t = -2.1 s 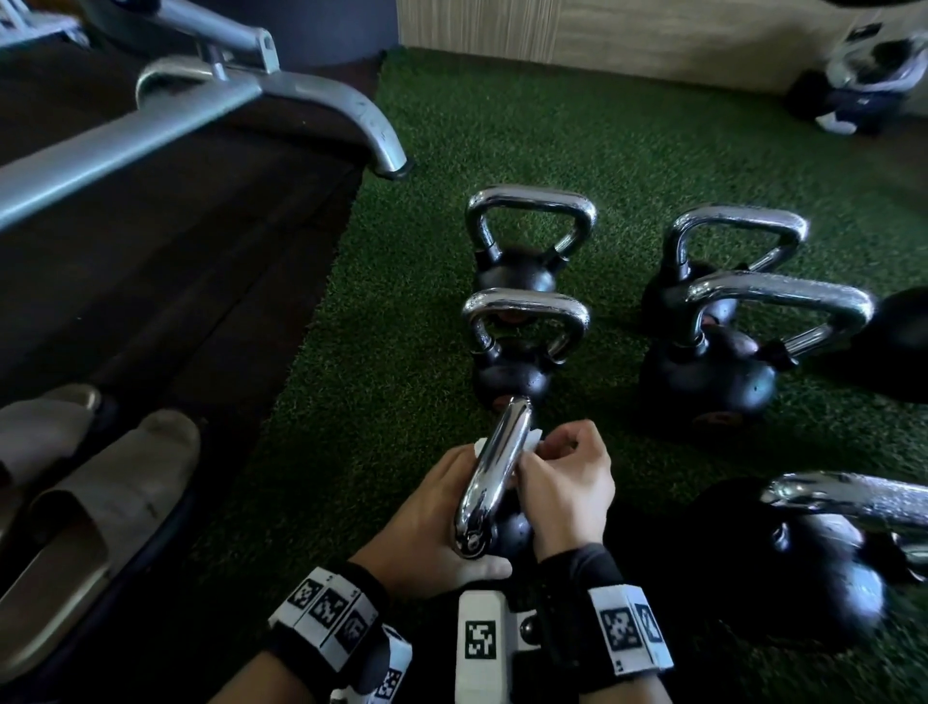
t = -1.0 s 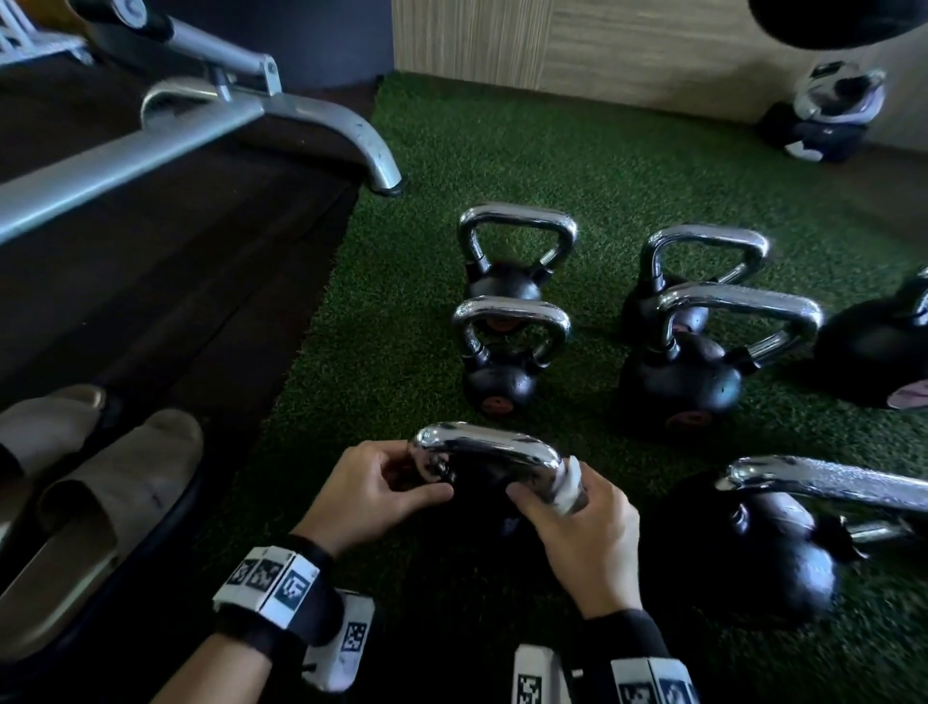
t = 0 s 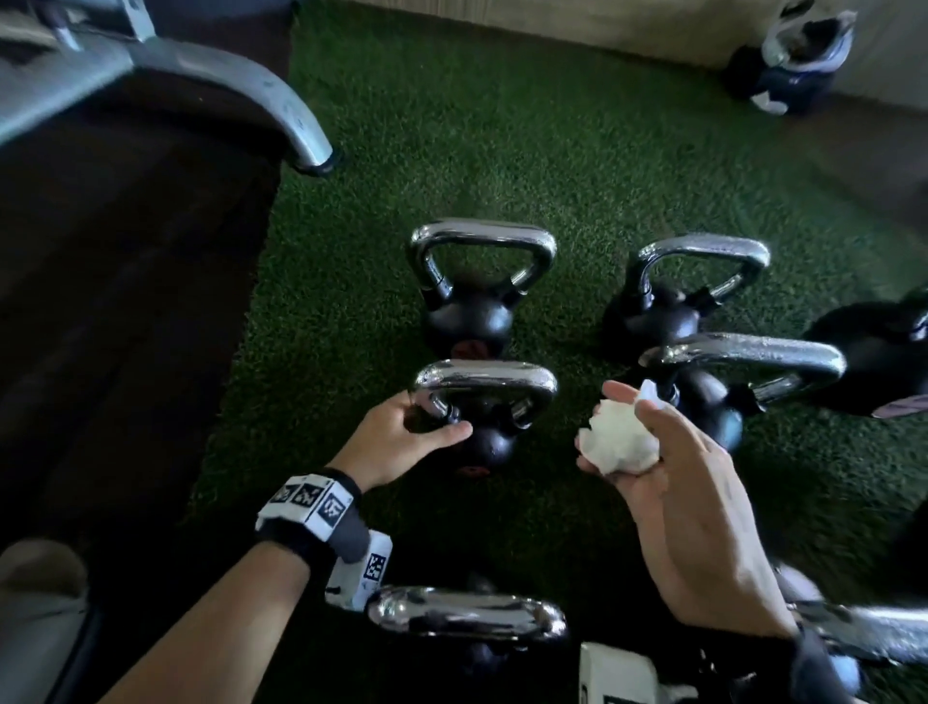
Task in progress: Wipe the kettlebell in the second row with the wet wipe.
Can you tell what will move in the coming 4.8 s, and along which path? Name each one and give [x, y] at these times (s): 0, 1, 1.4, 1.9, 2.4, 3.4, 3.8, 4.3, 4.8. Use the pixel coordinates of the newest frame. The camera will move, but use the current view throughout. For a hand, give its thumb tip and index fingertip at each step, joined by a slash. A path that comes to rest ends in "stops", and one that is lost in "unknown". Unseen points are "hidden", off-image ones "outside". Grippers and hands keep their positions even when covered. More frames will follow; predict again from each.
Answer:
white wet wipe: [619, 435] [518, 357] [559, 385] [538, 425] [525, 405] [507, 369] [440, 363] [418, 416] [413, 396]
black kettlebell with chrome handle: [481, 417] [473, 412] [483, 413] [483, 414] [477, 400] [504, 424] [491, 417] [488, 416] [487, 410]
left hand: [465, 434]/[446, 424] [466, 425]/[450, 428] [468, 425]/[452, 427] [469, 422]/[451, 421] [441, 397]/[461, 401] [500, 370]/[511, 345] [426, 369]/[432, 340] [414, 415]/[422, 396] [423, 398]/[429, 396]
right hand: [636, 407]/[603, 395] [504, 362]/[501, 342] [553, 376]/[545, 365] [542, 418]/[536, 408] [533, 411]/[535, 386] [490, 428]/[509, 410] [490, 432]/[506, 416] [493, 430]/[505, 413] [496, 454]/[518, 435]

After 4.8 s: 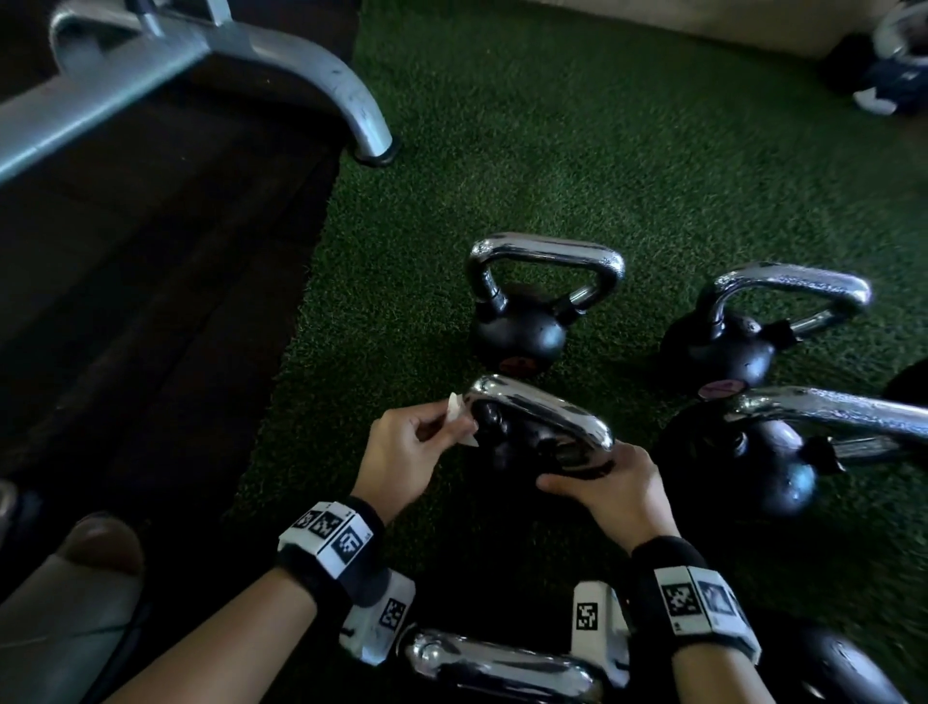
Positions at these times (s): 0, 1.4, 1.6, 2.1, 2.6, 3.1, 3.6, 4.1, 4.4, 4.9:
white wet wipe: [460, 417] [530, 376] [530, 410] [535, 490] [515, 489] [531, 402] [556, 393] [569, 406] [543, 417] [557, 373]
left hand: [470, 420]/[476, 418] [532, 391]/[521, 376] [530, 424]/[514, 416] [521, 486]/[525, 471] [502, 490]/[512, 477] [512, 411]/[520, 383] [497, 448]/[503, 369] [546, 482]/[501, 391] [519, 477]/[514, 402] [533, 500]/[517, 397]
right hand: [540, 485]/[564, 465] [519, 448]/[529, 443] [518, 451]/[525, 439] [515, 450]/[539, 458] [517, 456]/[530, 454] [544, 423]/[541, 379] [565, 406]/[573, 387] [562, 398]/[573, 391] [529, 409]/[537, 396] [552, 379]/[551, 356]

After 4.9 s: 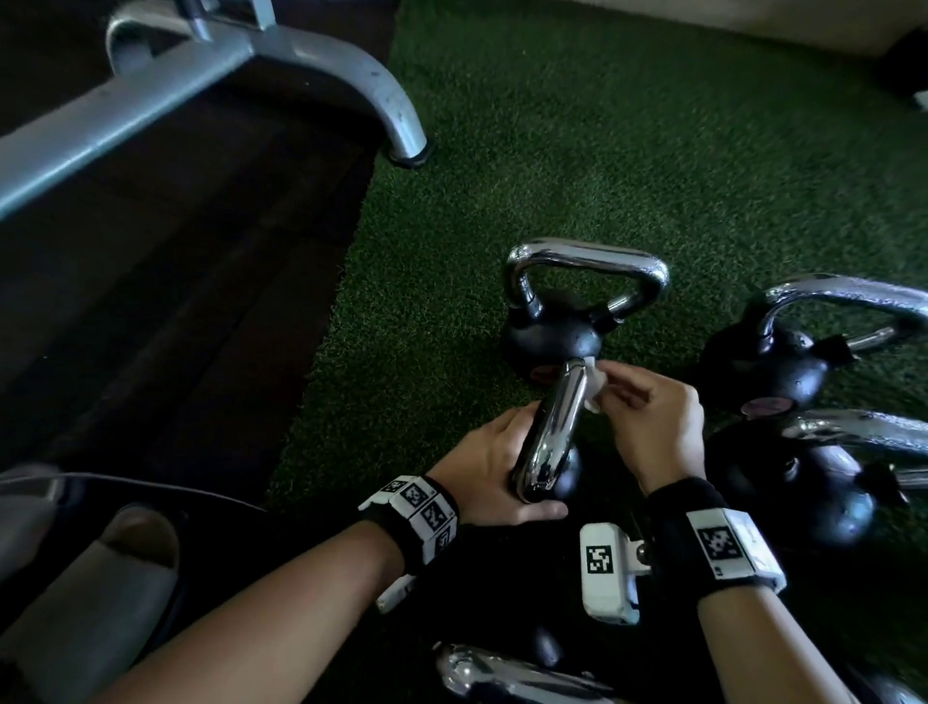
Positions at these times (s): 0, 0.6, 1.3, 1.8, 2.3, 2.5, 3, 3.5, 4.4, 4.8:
white wet wipe: [593, 383] [540, 420] [530, 471] [556, 483] [550, 429] [550, 437] [557, 410] [553, 405] [643, 431] [643, 450]
black kettlebell with chrome handle: [550, 446] [537, 426] [530, 428] [548, 448] [551, 449] [553, 452] [550, 452] [557, 451] [556, 460] [558, 449]
left hand: [564, 514]/[550, 406] [556, 494]/[556, 418] [559, 503]/[559, 439] [556, 518]/[549, 426] [552, 515]/[562, 433] [555, 521]/[556, 423] [552, 522]/[540, 416] [557, 519]/[548, 419] [526, 470]/[507, 453] [526, 456]/[506, 442]
right hand: [587, 390]/[587, 366] [549, 430]/[545, 406] [539, 485]/[532, 464] [547, 481]/[540, 472] [564, 450]/[548, 421] [564, 453]/[569, 428] [583, 413]/[598, 401] [583, 399]/[587, 409] [616, 448]/[626, 443] [613, 467]/[626, 460]

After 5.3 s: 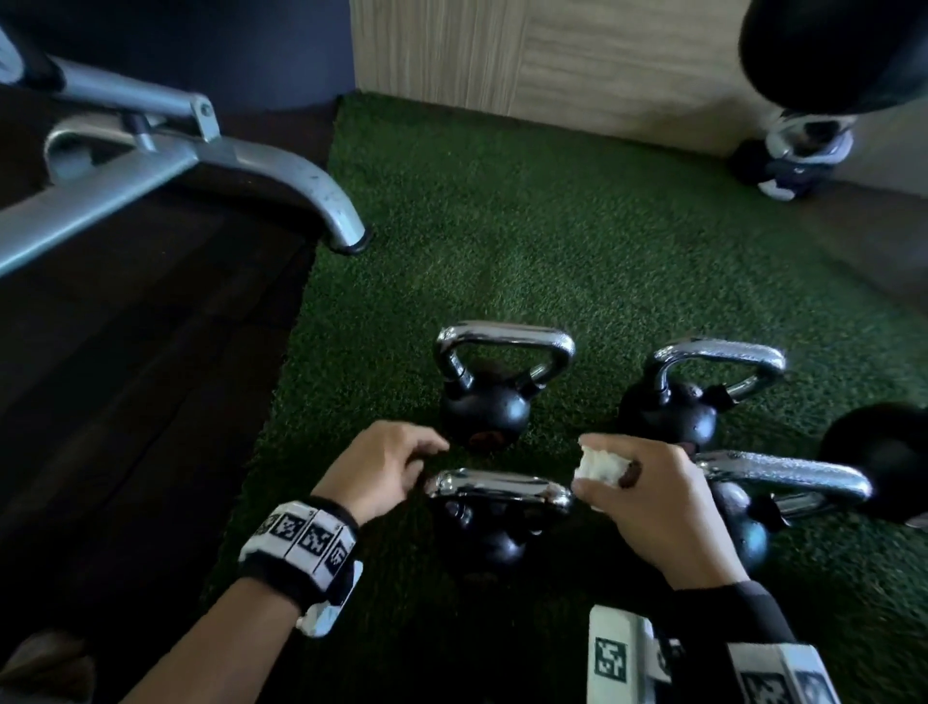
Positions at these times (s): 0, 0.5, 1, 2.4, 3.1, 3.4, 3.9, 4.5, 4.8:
white wet wipe: [600, 469] [560, 344] [536, 334] [571, 388] [500, 329] [485, 303] [482, 318] [440, 333] [445, 376]
left hand: [415, 466]/[446, 454] [489, 436]/[509, 372] [487, 440]/[504, 376] [491, 403]/[514, 377] [492, 320]/[501, 328] [483, 300]/[482, 279] [474, 313]/[481, 315] [432, 341]/[434, 329] [452, 375]/[452, 377]
right hand: [575, 488]/[576, 440] [553, 350]/[554, 318] [549, 332]/[538, 322] [571, 390]/[565, 381] [496, 329]/[517, 292] [564, 367]/[586, 319] [515, 389]/[530, 374] [515, 397]/[530, 381] [518, 398]/[531, 375]

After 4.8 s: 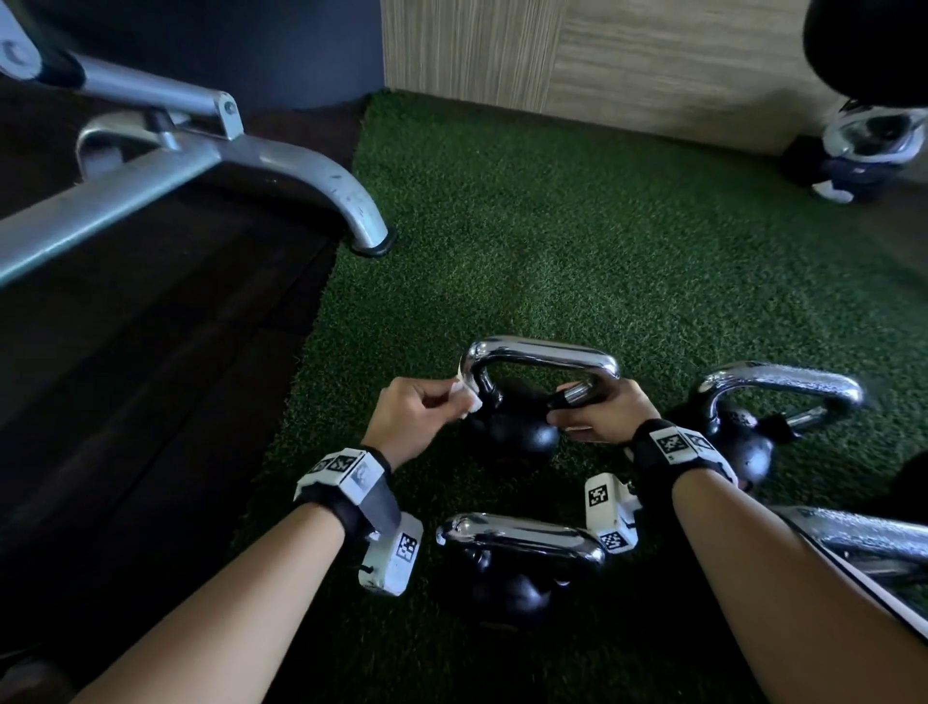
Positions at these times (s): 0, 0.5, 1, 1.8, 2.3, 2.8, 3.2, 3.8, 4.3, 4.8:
white wet wipe: [465, 395] [469, 362] [498, 352] [513, 316] [511, 353] [510, 430] [502, 432] [506, 336] [553, 355] [562, 359]
left hand: [473, 395]/[474, 396] [488, 356]/[461, 383] [496, 353]/[490, 362] [517, 322]/[506, 310] [516, 365]/[510, 361] [519, 444]/[520, 428] [510, 441]/[506, 427] [507, 342]/[502, 336] [491, 384]/[500, 361] [531, 438]/[498, 378]
right hand: [545, 421]/[560, 395] [583, 447]/[583, 438] [497, 410]/[531, 413] [499, 406]/[532, 410] [499, 411]/[527, 412] [540, 419]/[535, 402] [534, 400]/[543, 409] [516, 367]/[515, 306] [554, 366]/[556, 341] [559, 366]/[565, 342]

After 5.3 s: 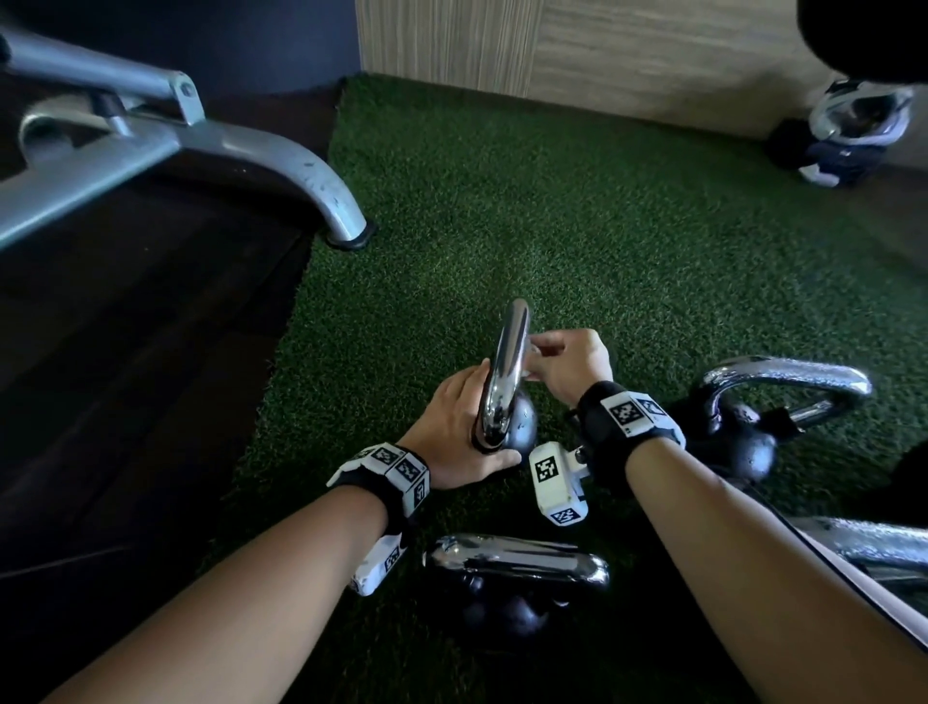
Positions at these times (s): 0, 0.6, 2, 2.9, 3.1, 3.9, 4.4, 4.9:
white wet wipe: [531, 357] [531, 301] [501, 400] [471, 398] [488, 390] [519, 330] [491, 348] [536, 307]
left hand: [519, 461]/[492, 364] [516, 455]/[489, 366] [518, 437]/[508, 365] [512, 461]/[498, 381] [514, 463]/[492, 383] [514, 466]/[490, 370] [515, 460]/[490, 374] [523, 467]/[487, 370]
right hand: [511, 358]/[516, 344] [536, 314]/[529, 299] [500, 401]/[505, 379] [499, 415]/[482, 406] [503, 412]/[490, 392] [515, 347]/[527, 333] [518, 342]/[521, 342] [552, 320]/[529, 305]

